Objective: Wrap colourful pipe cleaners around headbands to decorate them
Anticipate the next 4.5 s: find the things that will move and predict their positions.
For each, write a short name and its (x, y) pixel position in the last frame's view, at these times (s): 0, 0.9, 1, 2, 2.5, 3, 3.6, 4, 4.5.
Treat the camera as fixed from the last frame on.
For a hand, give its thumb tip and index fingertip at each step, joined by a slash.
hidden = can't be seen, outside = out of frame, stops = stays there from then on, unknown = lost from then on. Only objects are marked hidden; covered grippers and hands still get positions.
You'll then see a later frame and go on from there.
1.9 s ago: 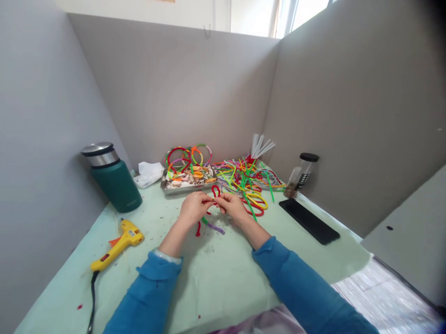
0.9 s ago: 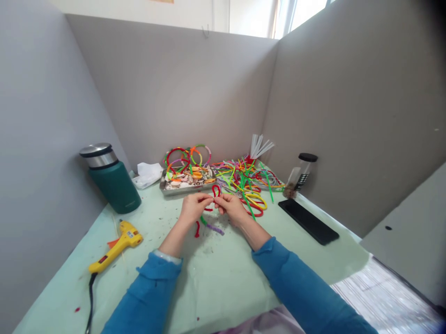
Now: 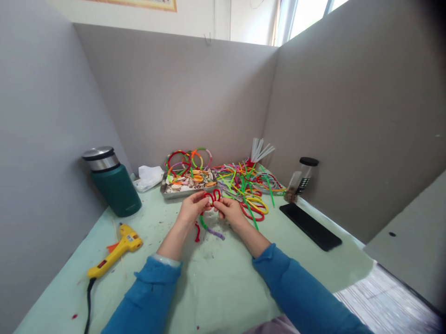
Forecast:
multicoloured wrapped headband: (205, 225) (223, 207) (221, 207) (218, 207) (219, 208) stops
red pipe cleaner: (213, 197) (222, 192) (218, 197) (216, 195) (214, 197) stops
left hand: (211, 198)/(208, 194) (213, 209)/(214, 208) (218, 207)/(216, 206) (216, 208)/(215, 202) (219, 208)/(216, 209) stops
right hand: (214, 202)/(216, 210) (226, 195)/(227, 202) (221, 200)/(223, 206) (220, 199)/(220, 204) (219, 203)/(216, 205) stops

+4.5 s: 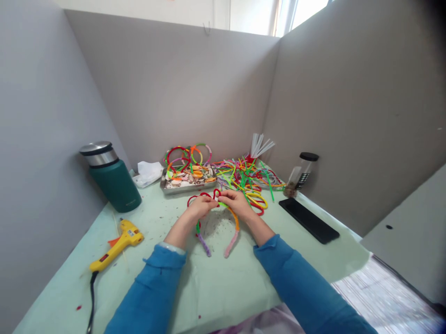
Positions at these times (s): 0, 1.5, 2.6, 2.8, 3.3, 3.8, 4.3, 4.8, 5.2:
multicoloured wrapped headband: (222, 204) (225, 205) (227, 202) (227, 201) (217, 209) (214, 209) (228, 209) stops
red pipe cleaner: (214, 195) (218, 194) (217, 211) (215, 213) (210, 207) (207, 201) (225, 187) (225, 185) (224, 190)
left hand: (221, 202)/(215, 206) (222, 205)/(220, 209) (221, 202)/(224, 199) (221, 201)/(222, 203) (210, 205)/(210, 209) (210, 206)/(210, 210) (224, 208)/(220, 216) (221, 206)/(220, 213) (219, 203)/(219, 209)
right hand: (219, 198)/(218, 199) (221, 197)/(222, 198) (221, 195)/(220, 199) (222, 192)/(221, 202) (216, 211)/(217, 206) (214, 208)/(214, 210) (223, 194)/(227, 198) (223, 192)/(226, 196) (221, 202)/(222, 201)

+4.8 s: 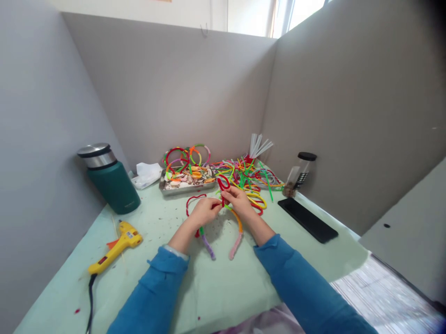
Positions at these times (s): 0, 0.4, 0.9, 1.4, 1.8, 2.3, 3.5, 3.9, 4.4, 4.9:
multicoloured wrapped headband: (226, 207) (226, 208) (225, 207) (224, 206) (221, 208) (218, 210) (216, 211) (216, 211) (215, 211) (216, 205)
red pipe cleaner: (224, 186) (223, 190) (220, 196) (221, 188) (212, 189) (211, 190) (205, 194) (212, 201) stops
left hand: (221, 207)/(219, 213) (218, 204)/(219, 210) (219, 206)/(220, 212) (221, 205)/(218, 212) (217, 201)/(212, 211) (217, 201)/(215, 204) (193, 183)/(197, 181) (209, 201)/(214, 199) (212, 198)/(211, 202) unknown
right hand: (222, 193)/(225, 197) (221, 202)/(221, 202) (219, 201)/(223, 204) (220, 200)/(222, 201) (217, 206)/(219, 202) (215, 209)/(218, 209) (217, 208)/(219, 211) (218, 208)/(219, 211) (217, 207)/(219, 209) (219, 201)/(221, 203)

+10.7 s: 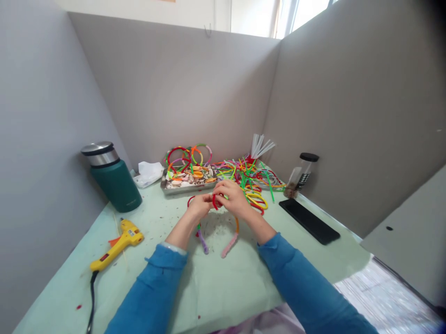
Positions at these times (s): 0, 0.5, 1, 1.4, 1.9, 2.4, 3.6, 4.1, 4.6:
multicoloured wrapped headband: (219, 203) (230, 210) (229, 207) (229, 207) (228, 204) (228, 205) (230, 212) (231, 215) (232, 217)
red pipe cleaner: (216, 200) (227, 201) (224, 198) (225, 198) (223, 195) (224, 198) (227, 203) (226, 205) (227, 211)
right hand: (217, 196)/(213, 197) (223, 196)/(224, 194) (221, 198)/(225, 199) (220, 201)/(223, 202) (219, 197)/(220, 200) unknown

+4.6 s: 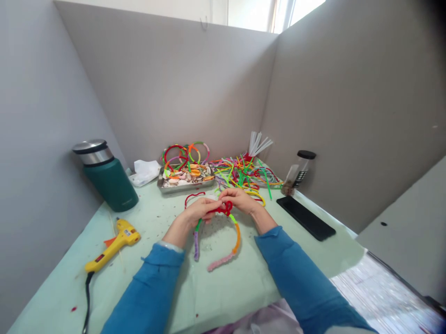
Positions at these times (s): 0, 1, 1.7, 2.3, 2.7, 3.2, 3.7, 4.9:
multicoloured wrapped headband: (229, 215) (214, 200) (214, 200) (214, 201) (214, 201) (214, 200) (214, 201) (213, 204)
red pipe cleaner: (224, 209) (212, 193) (212, 194) (211, 193) (211, 193) (212, 194) (212, 194) (210, 197)
left hand: (224, 203)/(225, 210) (214, 195)/(210, 197) (212, 194)/(211, 192) (212, 194)/(210, 197) (214, 196)/(213, 197) (210, 193)/(208, 196) (211, 196)/(208, 196) (211, 201)/(208, 200)
right hand: (222, 200)/(220, 200) (215, 197)/(215, 199) (215, 196)/(218, 200) (213, 199)/(214, 199) (214, 198)/(215, 200) (214, 198)/(216, 200) (214, 198)/(216, 200) (212, 203)/(213, 203)

